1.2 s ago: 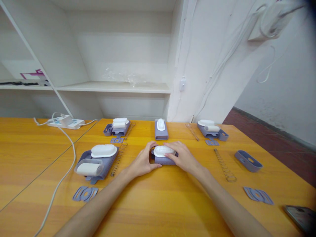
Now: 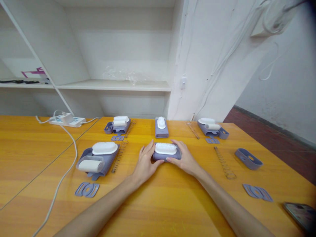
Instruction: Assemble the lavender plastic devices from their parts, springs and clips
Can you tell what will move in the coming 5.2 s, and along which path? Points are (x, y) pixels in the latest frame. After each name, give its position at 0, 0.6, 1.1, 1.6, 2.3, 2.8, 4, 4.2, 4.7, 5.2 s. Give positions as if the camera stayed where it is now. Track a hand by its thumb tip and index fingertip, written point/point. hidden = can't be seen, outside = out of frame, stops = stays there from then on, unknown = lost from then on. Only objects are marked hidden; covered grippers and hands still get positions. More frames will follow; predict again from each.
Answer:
long metal spring: (224, 163) (226, 142) (228, 127) (213, 138) (191, 154) (193, 147) (187, 140) (186, 138) (184, 140) (188, 140)
flat lavender clip plate: (257, 193) (257, 193) (257, 193) (215, 180) (177, 169) (177, 168) (166, 143) (165, 142) (165, 143) (163, 140)
left hand: (162, 160)/(158, 144) (162, 159)/(158, 145) (161, 159)/(158, 145) (162, 158)/(158, 144) (173, 170)/(170, 166) (171, 166)/(171, 164) (172, 143)/(171, 137) (170, 143)/(170, 137) (167, 143)/(168, 139) (165, 140)/(162, 133)
right hand: (168, 158)/(171, 141) (199, 139)/(202, 136) (223, 132)/(218, 125) unknown

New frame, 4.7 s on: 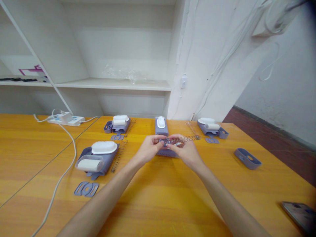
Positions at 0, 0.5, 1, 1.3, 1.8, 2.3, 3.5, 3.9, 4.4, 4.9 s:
long metal spring: (185, 140) (189, 140) (187, 141) (186, 141) (184, 140) (183, 141) (170, 127) (167, 131) (173, 142) (174, 135)
left hand: (167, 143)/(168, 138) (165, 139)/(162, 133) (171, 148)/(165, 134) (171, 146)/(162, 134) (171, 147)/(164, 135) (171, 145)/(165, 134) (165, 144)/(162, 137) (166, 146)/(164, 139) (167, 147)/(165, 139) (168, 145)/(166, 138)
right hand: (168, 145)/(168, 140) (169, 141)/(170, 137) (168, 142)/(169, 138) (168, 144)/(168, 138) (169, 144)/(169, 138) (169, 143)/(169, 138) (170, 144)/(171, 146) (168, 146)/(170, 150) stops

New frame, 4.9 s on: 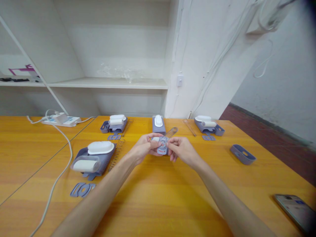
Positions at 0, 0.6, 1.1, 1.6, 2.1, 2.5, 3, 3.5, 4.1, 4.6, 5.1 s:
long metal spring: (170, 134) (163, 130) (172, 127) (143, 129) (149, 122) (158, 129) (173, 138) (187, 129) (189, 131) (188, 133) (187, 134)
flat lavender clip plate: (162, 145) (162, 146) (164, 145) (160, 143) (151, 145) (157, 153) (181, 138) (205, 122) (208, 123) (208, 124) (208, 127)
lavender oval end cap: (243, 155) (243, 155) (243, 155) (243, 155) (216, 159) (202, 161) (176, 176) (175, 177) (171, 166) (164, 141) (167, 138)
left hand: (164, 143)/(163, 136) (162, 145)/(163, 137) (162, 143)/(163, 136) (167, 143)/(164, 138) (161, 143)/(157, 142) (166, 144)/(162, 142) (172, 166)/(174, 160) (179, 193)/(174, 166) (176, 173)/(175, 161) (171, 148)/(167, 136) (172, 144)/(169, 134)
right hand: (164, 144)/(167, 148) (164, 143)/(167, 150) (166, 144)/(168, 149) (168, 143)/(166, 145) (227, 146)/(234, 142) (198, 153)/(196, 140) (170, 145)/(166, 136) (177, 130)/(175, 136) (178, 130)/(178, 137) (173, 137)/(173, 137) (170, 136)/(173, 139)

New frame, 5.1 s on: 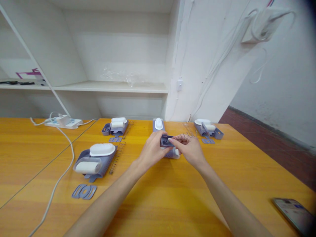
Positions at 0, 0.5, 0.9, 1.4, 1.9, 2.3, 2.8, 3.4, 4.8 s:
lavender device body: (169, 154) (169, 154) (169, 154) (169, 154) (162, 151) (167, 155) (176, 138) (174, 138) (170, 140)
white oval brush: hidden hidden hidden hidden (162, 145) (169, 149) (179, 136) (177, 137) (171, 139)
long metal spring: (187, 138) (187, 140) (183, 136) (178, 137) (153, 118) (157, 124) (146, 128) (149, 130) hidden
flat lavender clip plate: (206, 130) (205, 136) (196, 128) (191, 130) (154, 106) (168, 115) (158, 126) (160, 133) hidden
lavender oval end cap: (167, 141) (167, 143) (168, 146) (164, 142) (151, 134) (142, 133) (134, 131) (135, 130) (150, 136)
left hand: (172, 147)/(169, 137) (173, 148)/(170, 138) (173, 151)/(172, 142) (172, 150)/(165, 139) (153, 132)/(153, 129) (145, 127)/(144, 128) (136, 124)/(136, 126) (143, 126)/(140, 122) (159, 133)/(155, 128)
right hand: (170, 139)/(173, 142) (168, 142)/(170, 144) (167, 147)/(167, 148) (169, 141)/(167, 138) (166, 153)/(169, 137) (174, 163)/(174, 146) (176, 147)/(183, 130) (177, 145)/(182, 129) (174, 147)/(175, 129)

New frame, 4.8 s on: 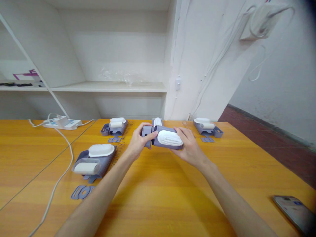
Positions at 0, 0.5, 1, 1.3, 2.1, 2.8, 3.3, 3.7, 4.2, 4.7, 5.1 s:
lavender device body: (168, 139) (167, 139) (165, 140) (164, 142) (162, 155) (161, 163) (208, 157) (224, 163) (220, 158) stops
white oval brush: (170, 138) (169, 139) (165, 141) (165, 143) (162, 152) (161, 155) (218, 154) (233, 159) (236, 160) stops
lavender oval end cap: (147, 136) (147, 136) (146, 135) (148, 138) (150, 153) (167, 176) (223, 172) (243, 182) (251, 185) stops
white oval brush: (201, 120) (201, 120) (201, 120) (201, 120) (201, 120) (201, 120) (201, 120) (201, 120) (201, 120) (196, 120) (178, 131)
white roller: (208, 126) (208, 126) (208, 126) (208, 126) (208, 126) (208, 126) (208, 126) (208, 126) (208, 126) (188, 140) (173, 151)
left hand: (158, 133)/(153, 127) (156, 133)/(152, 128) (151, 126)/(152, 128) (150, 127)/(153, 132) (161, 164)/(158, 145) (160, 158)/(161, 149) (152, 173)/(154, 166) (151, 172)/(154, 164) (152, 172)/(154, 164) (151, 173)/(153, 165) (152, 172)/(152, 159)
right hand: (172, 146)/(173, 129) (172, 147)/(172, 129) (171, 149)/(169, 131) (170, 151)/(169, 133) (167, 167)/(166, 143) (162, 180)/(159, 152) (221, 169)/(218, 147) (236, 170)/(232, 150) (203, 124)/(212, 115) (195, 122)/(199, 118) (181, 137)/(180, 130)

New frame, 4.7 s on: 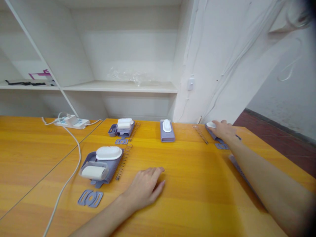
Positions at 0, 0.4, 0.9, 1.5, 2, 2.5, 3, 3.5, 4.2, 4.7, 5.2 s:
lavender device body: (213, 132) (213, 132) (213, 132) (215, 130) (192, 165) (192, 169) (192, 169) (191, 182) (179, 157) (176, 155) (175, 155)
white oval brush: (212, 124) (196, 139) hidden hidden hidden (142, 169) stops
white roller: (204, 148) (185, 159) (164, 173) (160, 166) (154, 160) (189, 178) (205, 162) (197, 154) (186, 151) (184, 150) (182, 150)
clear plastic roller cover: hidden hidden (166, 175) (161, 166) (156, 161) (185, 154) (156, 154) (154, 157) hidden hidden hidden
left hand: (162, 183)/(164, 174) (163, 182)/(163, 167) (167, 191)/(166, 166) (158, 178)/(162, 165) (156, 166)/(157, 158) (179, 174)/(193, 167) (157, 159)/(157, 147) (191, 194)/(182, 165) (172, 165)/(179, 142) (170, 163)/(177, 141) (169, 162)/(176, 141)
right hand: (209, 126)/(213, 122) (195, 143)/(193, 135) (175, 155)/(171, 144) (215, 131)/(217, 125) (195, 174)/(192, 163) (193, 159)/(181, 158) (197, 158)/(199, 152) (200, 152)/(202, 143) (188, 150)/(184, 140) (185, 150)/(182, 140) (185, 152)/(182, 139)

